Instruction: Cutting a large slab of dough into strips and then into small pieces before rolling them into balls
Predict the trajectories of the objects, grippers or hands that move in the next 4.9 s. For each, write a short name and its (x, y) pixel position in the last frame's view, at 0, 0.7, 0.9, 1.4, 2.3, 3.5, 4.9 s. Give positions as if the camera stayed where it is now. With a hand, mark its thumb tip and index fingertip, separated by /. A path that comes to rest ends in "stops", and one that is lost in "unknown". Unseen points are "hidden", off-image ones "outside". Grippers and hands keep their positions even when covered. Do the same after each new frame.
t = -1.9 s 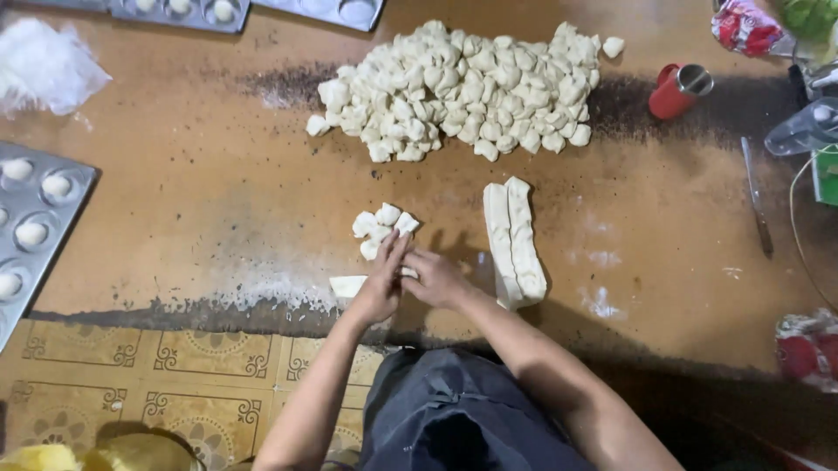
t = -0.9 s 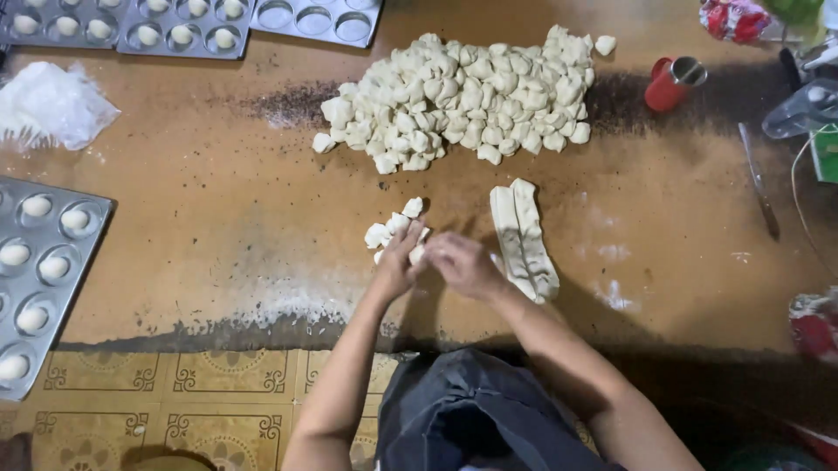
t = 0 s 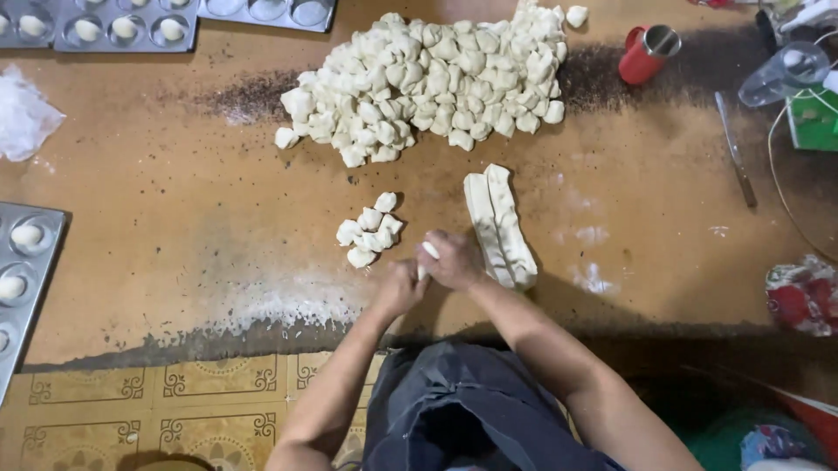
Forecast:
strip of dough: (423, 267) (426, 260) (399, 262) hidden hidden hidden hidden
strip of dough: (484, 229) (484, 229) (484, 229) (484, 229) (477, 258) (398, 288) (384, 293)
small bunch of dough pieces: (371, 230) (371, 230) (371, 230) (351, 108) hidden hidden hidden
left hand: (436, 281)/(431, 285) (435, 279)/(429, 282) (419, 274)/(413, 258) (357, 167)/(312, 121) (426, 305)/(438, 290) (451, 263)/(440, 253) (416, 267)/(420, 247)
right hand: (415, 248)/(424, 244) (419, 240)/(430, 242) (418, 255)/(419, 213) (357, 154)/(384, 93) (506, 219)/(517, 209) (430, 264)/(431, 249) (407, 271)/(402, 255)

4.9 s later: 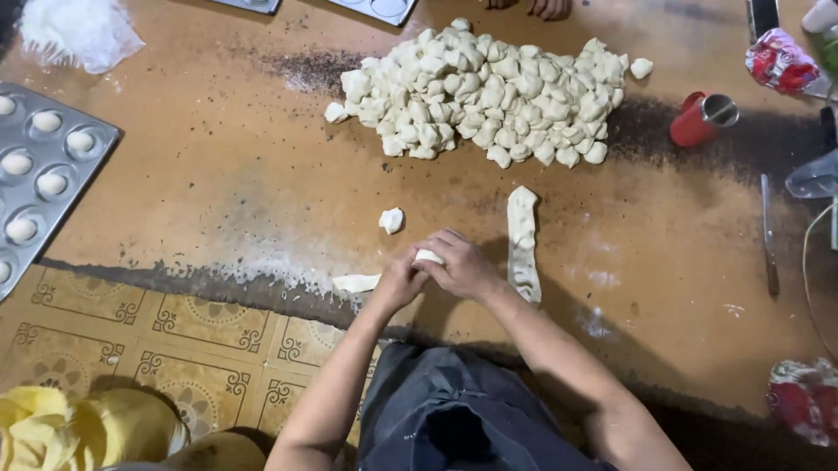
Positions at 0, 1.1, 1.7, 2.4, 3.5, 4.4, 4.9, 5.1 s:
strip of dough: (386, 277) (371, 274) (380, 279) (390, 256) (428, 262) hidden hidden hidden
small bunch of dough pieces: (392, 220) (392, 220) (392, 220) (392, 220) (392, 220) (403, 221) (448, 132) hidden
left hand: (424, 262)/(433, 244) (412, 272)/(419, 254) (426, 279)/(432, 265) (417, 278)/(419, 250) (412, 275)/(427, 213) (394, 261)/(377, 233) (442, 160)/(431, 150) (499, 265)/(498, 251)
right hand: (415, 260)/(414, 243) (425, 265)/(430, 229) (428, 260)/(442, 229) (415, 268)/(422, 229) (417, 266)/(420, 239) (442, 260)/(454, 223) (453, 165)/(482, 135) (479, 178)/(485, 176)

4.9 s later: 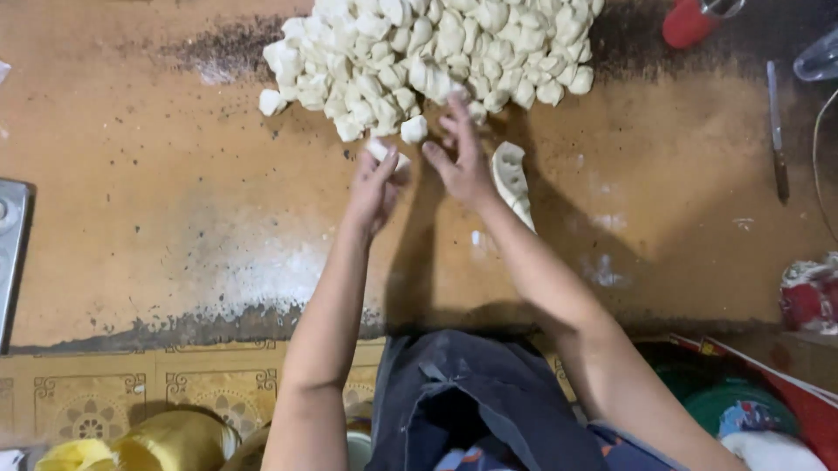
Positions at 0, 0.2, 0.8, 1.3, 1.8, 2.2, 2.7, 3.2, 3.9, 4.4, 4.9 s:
strip of dough: (516, 199) (516, 199) (497, 229) (400, 281) (393, 288) (409, 286) (372, 284) (397, 289) (387, 280) (370, 276) (379, 277)
left hand: (409, 157)/(394, 144) (499, 257)/(494, 236) (397, 290)/(414, 277) (460, 284)/(454, 247) (443, 253)/(440, 233) (470, 283)/(460, 287) (426, 263)/(426, 226) (463, 295)/(459, 299) (444, 275)/(441, 268) (419, 285)/(414, 238) (442, 287)/(438, 283)
right hand: (424, 154)/(450, 113) (456, 159)/(463, 155) (575, 184)/(587, 174) (422, 282)/(432, 269) (448, 263)/(434, 238) (456, 255)/(472, 254) (427, 276)/(421, 261) (447, 246)/(460, 242) (431, 283)/(429, 267) (420, 275)/(425, 253) (430, 251)/(438, 223)

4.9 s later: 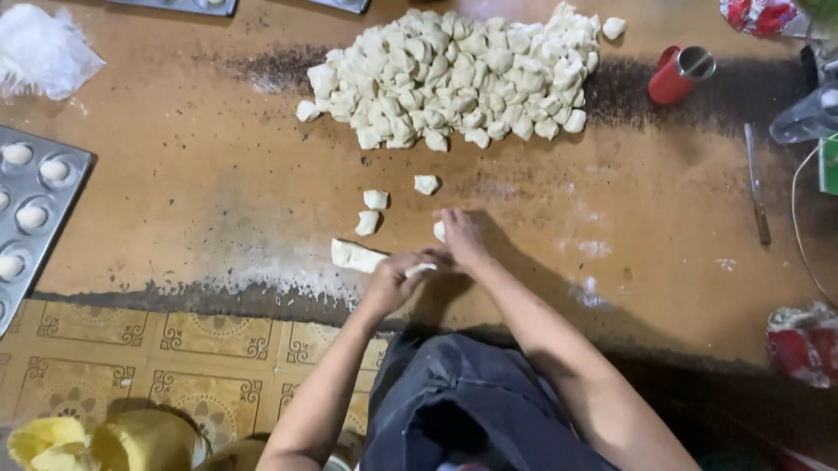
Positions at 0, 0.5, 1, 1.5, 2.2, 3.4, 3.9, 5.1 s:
strip of dough: (373, 262) (380, 267) (391, 267) (400, 243) (436, 273) (415, 249) (414, 260) (413, 239)
left hand: (429, 276)/(425, 272) (430, 277)/(422, 279) (409, 259)/(411, 240) (405, 269)/(404, 210) (444, 276)/(435, 289) (420, 261)/(426, 253) (410, 275)/(413, 216) (406, 260)/(411, 211)
right hand: (423, 248)/(433, 224) (418, 241)/(429, 239) (402, 255)/(400, 243) (415, 255)/(422, 232) (433, 240)/(447, 239) (407, 258)/(412, 242) (408, 267)/(412, 251) (406, 251)/(406, 237)

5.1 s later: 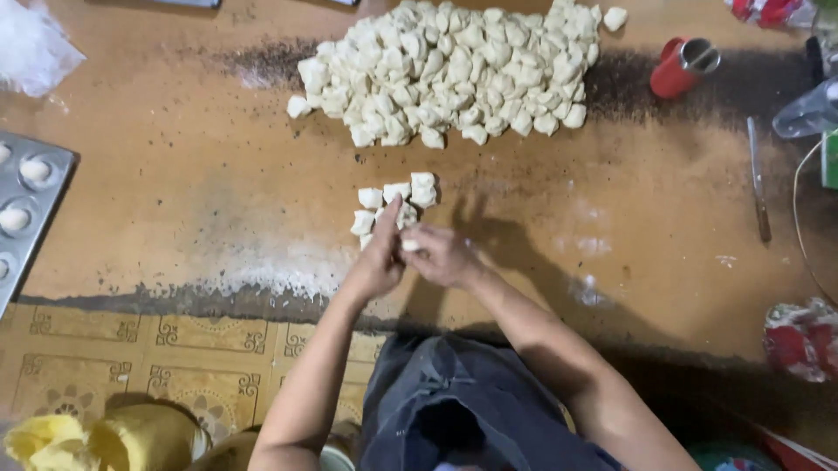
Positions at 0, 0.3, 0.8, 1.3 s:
strip of dough: (410, 243) (425, 252) hidden hidden
small bunch of dough pieces: (394, 205) (394, 205) (383, 187) hidden
left hand: (403, 266)/(408, 216) (430, 278)/(425, 289) (394, 215)/(365, 193) (468, 181)/(465, 145)
right hand: (403, 256)/(403, 242) (414, 246)/(425, 245) (400, 211)/(414, 161) (463, 273)/(466, 264)

